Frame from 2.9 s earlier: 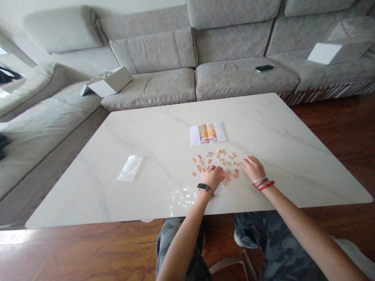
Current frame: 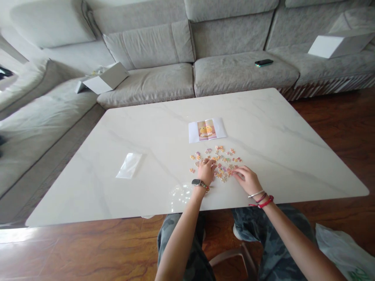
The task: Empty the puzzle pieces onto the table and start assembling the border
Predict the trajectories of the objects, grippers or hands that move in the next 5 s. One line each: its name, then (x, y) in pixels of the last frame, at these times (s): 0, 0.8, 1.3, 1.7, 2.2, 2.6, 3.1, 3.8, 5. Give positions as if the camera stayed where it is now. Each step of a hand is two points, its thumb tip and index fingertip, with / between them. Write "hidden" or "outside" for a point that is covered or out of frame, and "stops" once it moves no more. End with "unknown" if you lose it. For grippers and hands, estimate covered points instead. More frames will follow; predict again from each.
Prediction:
pile of colorful puzzle pieces: (217, 164) (218, 160) (218, 162) (219, 163) (218, 165) (215, 164) (214, 164) (212, 156) (214, 157)
left hand: (215, 166)/(218, 165) (225, 190)/(225, 177) (225, 194)/(222, 178) (223, 198)/(223, 183) (213, 185)/(208, 170) (212, 184)/(206, 170) (210, 182)/(201, 168) unknown
right hand: (236, 174)/(232, 171) (241, 169)/(238, 166) (240, 175)/(235, 173) (238, 183)/(231, 183) (236, 177)/(228, 171) (216, 177)/(212, 169) (227, 182)/(226, 168) (215, 168)/(214, 157) (233, 175)/(226, 170)

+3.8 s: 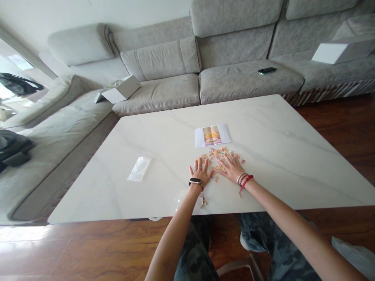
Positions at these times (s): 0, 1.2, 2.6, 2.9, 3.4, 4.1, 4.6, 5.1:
right hand: (220, 172)/(219, 161) (238, 179)/(231, 175) (227, 163)/(224, 158) (227, 166)/(223, 163) (224, 164)/(222, 166) (228, 157)/(229, 158) (216, 161)/(218, 162) (212, 163)/(213, 163)

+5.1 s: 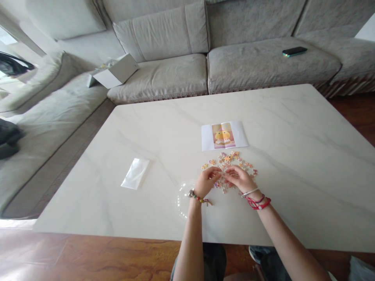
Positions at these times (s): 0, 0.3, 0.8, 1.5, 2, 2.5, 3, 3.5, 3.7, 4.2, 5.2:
small beige puzzle piece: hidden hidden (218, 159) (189, 159) (196, 163) (196, 163) hidden hidden hidden hidden hidden
small tan puzzle piece: hidden hidden hidden hidden hidden (220, 155) (197, 156) stops
left hand: (221, 175)/(222, 173) (215, 172)/(217, 169) (199, 169)/(199, 163) (188, 171)/(191, 168) (191, 168)/(191, 167) (190, 169)/(189, 164) (190, 170)/(191, 165) (199, 171)/(200, 166) (200, 171)/(201, 166) (196, 171)/(198, 166) (202, 170)/(203, 165)
right hand: (225, 176)/(226, 174) (229, 172)/(230, 172) (217, 162)/(215, 163) (190, 166)/(189, 159) (212, 150)/(209, 150) (221, 159)/(220, 159) (197, 158)/(196, 158) (225, 155)/(223, 155) (225, 160)/(222, 159) (224, 164)/(223, 165) (247, 165)/(246, 165)

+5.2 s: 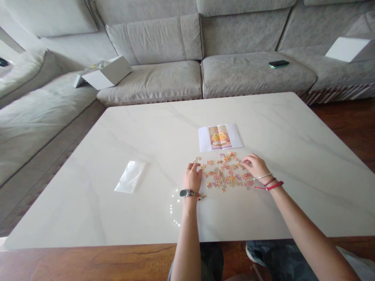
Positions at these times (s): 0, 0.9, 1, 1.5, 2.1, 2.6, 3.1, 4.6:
left hand: (200, 171)/(202, 166) (193, 169)/(194, 165) (193, 169)/(192, 164) (195, 170)/(196, 164) (201, 168)/(202, 164) (200, 169)/(201, 164) (205, 170)/(208, 167) (191, 169)/(192, 166)
right hand: (243, 164)/(242, 165) (221, 161)/(220, 158) (208, 159)/(205, 157) (239, 157)/(236, 154) (239, 161)/(240, 162) (243, 159)/(243, 159) (243, 169)/(241, 167) (222, 182)/(225, 180)

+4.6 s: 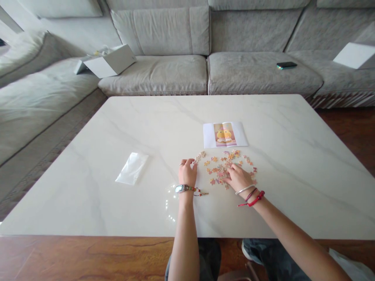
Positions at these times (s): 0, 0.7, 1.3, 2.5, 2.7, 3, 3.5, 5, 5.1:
left hand: (195, 164)/(195, 162) (194, 165)/(194, 162) (196, 171)/(197, 167) (194, 168)/(192, 162) (193, 169)/(191, 163) (190, 170)/(190, 165) (189, 168)/(189, 165) (234, 186)/(237, 184) unknown
right hand: (225, 179)/(228, 177) (216, 161)/(220, 161) (231, 174)/(230, 174) (231, 179)/(228, 177) (229, 179)/(228, 177) (230, 174)/(231, 170) (204, 167)/(203, 162) (218, 177)/(215, 176) (221, 182)/(218, 181)

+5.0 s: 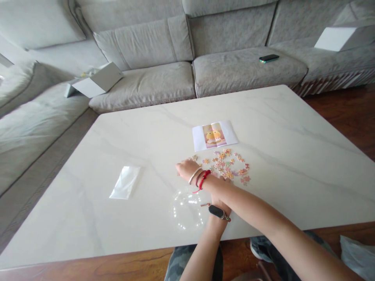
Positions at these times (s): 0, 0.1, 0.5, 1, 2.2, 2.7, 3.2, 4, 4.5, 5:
small tan puzzle piece: (178, 169) (175, 173) (178, 176) (178, 176) (178, 176) (178, 176) (178, 176) hidden hidden hidden
right hand: (209, 179)/(206, 178) (212, 184)/(210, 184) (237, 155)/(235, 152) (250, 169)/(245, 165) (240, 157)/(238, 154) (239, 154)/(242, 158) (230, 164)/(226, 162) (225, 160)/(222, 160) (206, 164)/(205, 162) (216, 161)/(214, 160)

